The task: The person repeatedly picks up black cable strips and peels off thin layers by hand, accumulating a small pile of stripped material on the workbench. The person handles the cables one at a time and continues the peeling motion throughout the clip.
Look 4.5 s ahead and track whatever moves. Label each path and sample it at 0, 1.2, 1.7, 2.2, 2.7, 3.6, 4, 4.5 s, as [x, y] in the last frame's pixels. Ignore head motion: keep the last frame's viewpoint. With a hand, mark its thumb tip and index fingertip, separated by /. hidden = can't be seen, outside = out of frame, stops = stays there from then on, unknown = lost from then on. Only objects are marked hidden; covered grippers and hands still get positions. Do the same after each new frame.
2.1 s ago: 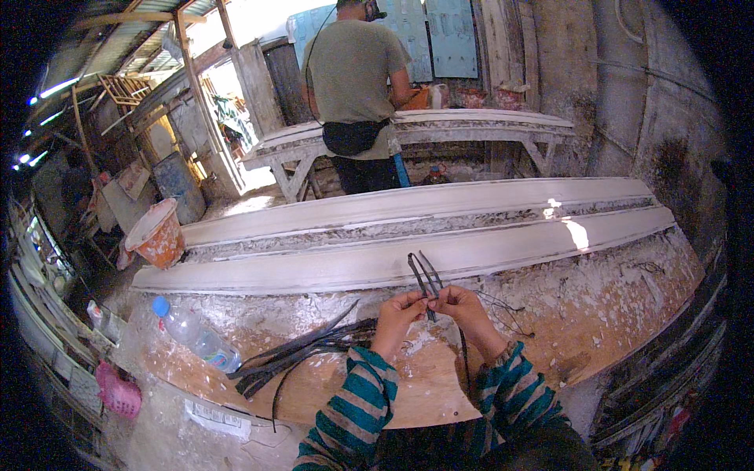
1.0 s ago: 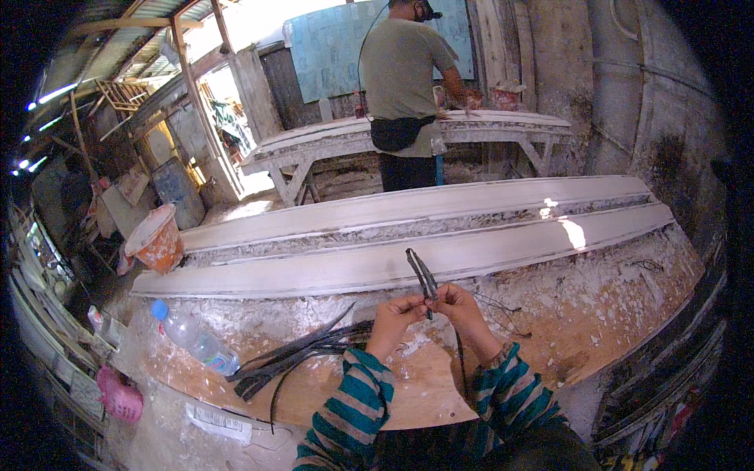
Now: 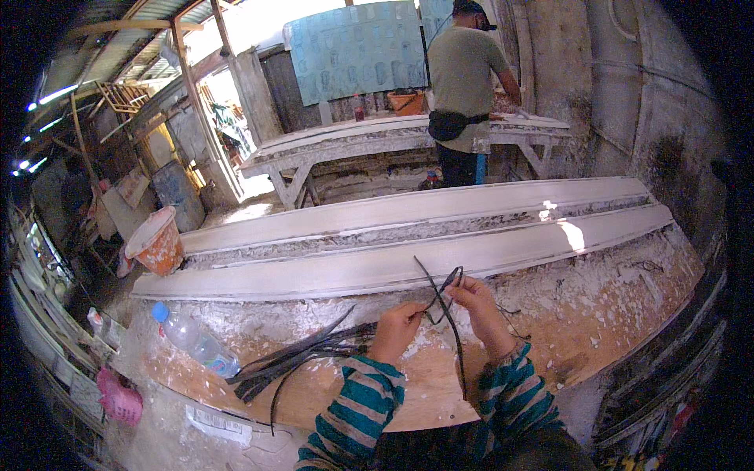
black cable strip: [441, 292] [431, 291] [386, 274] [395, 272] [393, 276] [385, 289] [397, 287] [403, 290]
left hand: [420, 316]/[423, 304] [402, 304]/[402, 299] [403, 299]/[401, 299] [411, 304]/[412, 300] [413, 302]/[414, 301] [414, 302]/[411, 306] [420, 307]/[412, 309] [424, 310]/[418, 308]
right hand: [448, 292]/[449, 291] [478, 273]/[470, 279] [450, 287]/[447, 282] [425, 315]/[420, 304] [425, 313]/[427, 307] [428, 305]/[426, 303] [430, 307]/[425, 312] [433, 300]/[430, 306]

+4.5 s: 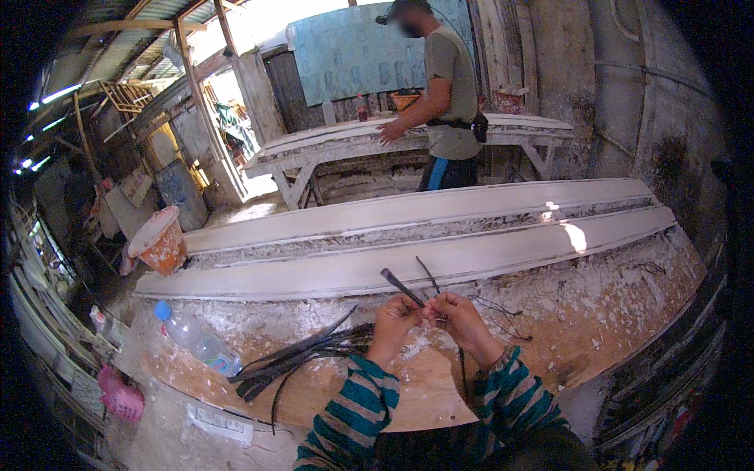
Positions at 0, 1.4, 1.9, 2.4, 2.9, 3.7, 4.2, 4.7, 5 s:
black cable strip: [405, 291] [427, 304] [428, 305] [424, 303] [427, 311] [439, 330] [444, 334] [443, 329] [445, 313]
left hand: [426, 311]/[419, 309] [425, 309]/[422, 299] [428, 311]/[423, 300] [426, 308]/[414, 284] [421, 306]/[416, 296] [424, 309]/[424, 304] [414, 305]/[413, 304] [416, 301]/[414, 295] [441, 322]/[438, 304]
right hand: [434, 300]/[432, 307] [433, 304]/[435, 305] [435, 303]/[435, 301] [431, 307]/[431, 301] [429, 306]/[425, 309] [429, 311]/[433, 309] [425, 312]/[430, 304] [430, 306]/[437, 296] [444, 293]/[451, 274]

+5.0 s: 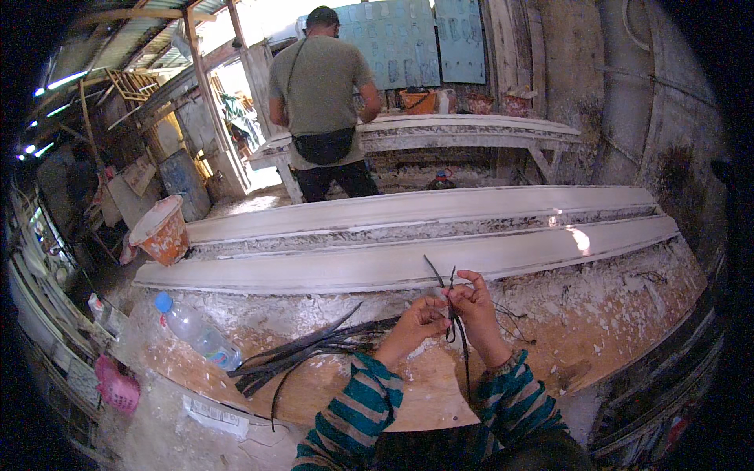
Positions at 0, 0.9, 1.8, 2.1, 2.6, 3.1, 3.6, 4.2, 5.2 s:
black cable strip: [451, 313] [451, 294] [438, 293] [431, 298] [463, 308] [416, 307] [423, 314] [460, 305] [427, 299]
left hand: [447, 322]/[444, 304] [434, 308]/[438, 313] [415, 299]/[414, 303] [414, 300]/[413, 302] [451, 336]/[445, 333] [395, 293]/[395, 297] [410, 301]/[410, 301] [446, 327]/[439, 328] [418, 303]/[417, 303]
right hand: [452, 293]/[458, 274] [465, 288]/[471, 266] [465, 285]/[456, 277] [453, 301]/[448, 295] [470, 291]/[470, 274] [433, 327]/[433, 319] [431, 331]/[433, 325] [473, 287]/[473, 277] [440, 316]/[443, 310]

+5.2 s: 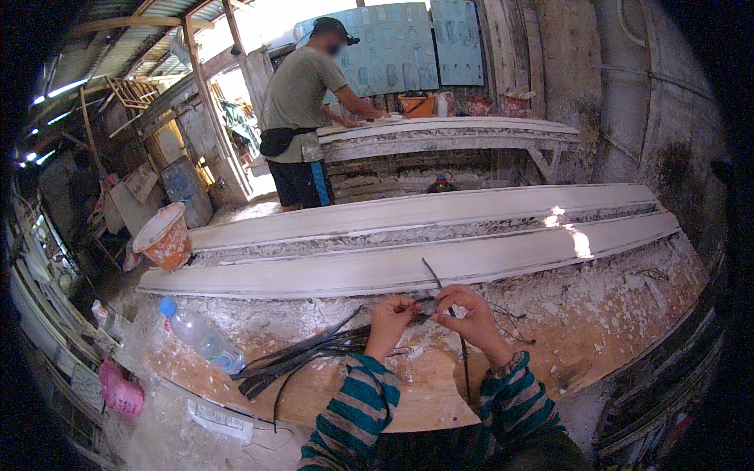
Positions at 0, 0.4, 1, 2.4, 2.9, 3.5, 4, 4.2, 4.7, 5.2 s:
black cable strip: [425, 301] [452, 313] [415, 307] [459, 295] [408, 315] [465, 310] [456, 290] [417, 307] [431, 308] [461, 306]
left hand: [417, 305]/[416, 306] [444, 329]/[438, 329] [397, 297]/[394, 301] [433, 314]/[426, 316] [396, 296]/[396, 295] [460, 337]/[462, 336] [428, 306]/[422, 311] [401, 296]/[399, 299] [420, 306]/[417, 305] [458, 333]/[460, 335]
right hand: [437, 317]/[441, 312] [465, 293]/[467, 290] [435, 321]/[438, 316] [467, 291]/[468, 285] [418, 347]/[415, 338] [469, 289]/[473, 289] [462, 291]/[465, 288] [438, 326]/[438, 321] [439, 319]/[446, 317] [461, 288]/[460, 287]

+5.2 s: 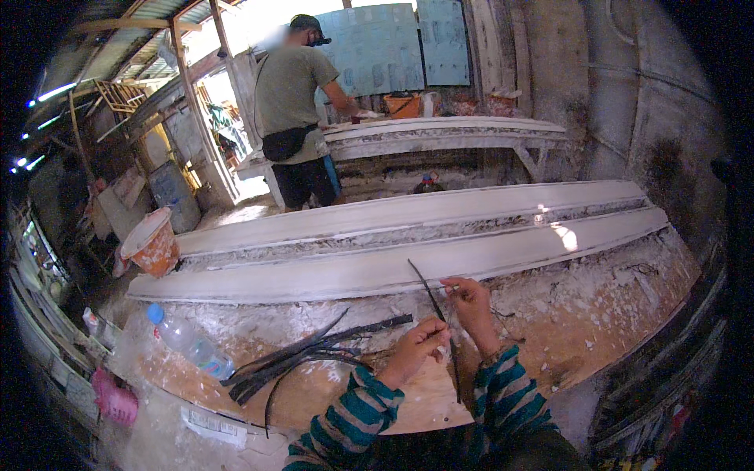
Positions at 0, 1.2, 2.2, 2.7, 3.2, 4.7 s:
black cable strip: [449, 331] [449, 331] [445, 330] [424, 309] [420, 287] [414, 261]
left hand: [446, 333]/[449, 335] [384, 295]/[384, 296] [402, 311]/[407, 293] [391, 307]/[396, 301] [370, 296]/[372, 289] [413, 309]/[417, 306]
right hand: [448, 288]/[447, 287] [427, 334]/[427, 332] [438, 327]/[446, 317] [430, 317]/[434, 315] [478, 274]/[475, 290] [422, 311]/[422, 308]

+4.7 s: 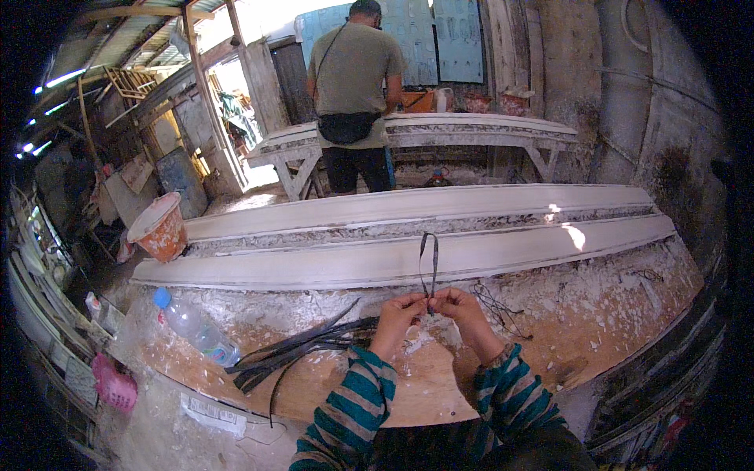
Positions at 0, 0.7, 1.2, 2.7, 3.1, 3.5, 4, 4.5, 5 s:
black cable strip: [429, 253] [423, 260] [439, 270] [399, 262] [390, 265] [411, 259] [432, 264] [423, 261] [447, 280]
left hand: [424, 302]/[427, 298] [429, 302]/[430, 300] [437, 313]/[438, 319] [421, 295]/[424, 299] [421, 295]/[421, 298] [423, 296]/[420, 299] [429, 302]/[425, 302] [423, 300]/[421, 300] [424, 303]/[428, 301]
right hand: [433, 303]/[433, 301] [434, 304]/[439, 300] [451, 288]/[446, 274] [434, 304]/[433, 299] [433, 303]/[430, 296] [431, 303]/[430, 304] [440, 294]/[440, 300] [435, 303]/[435, 299] [436, 311]/[434, 305]

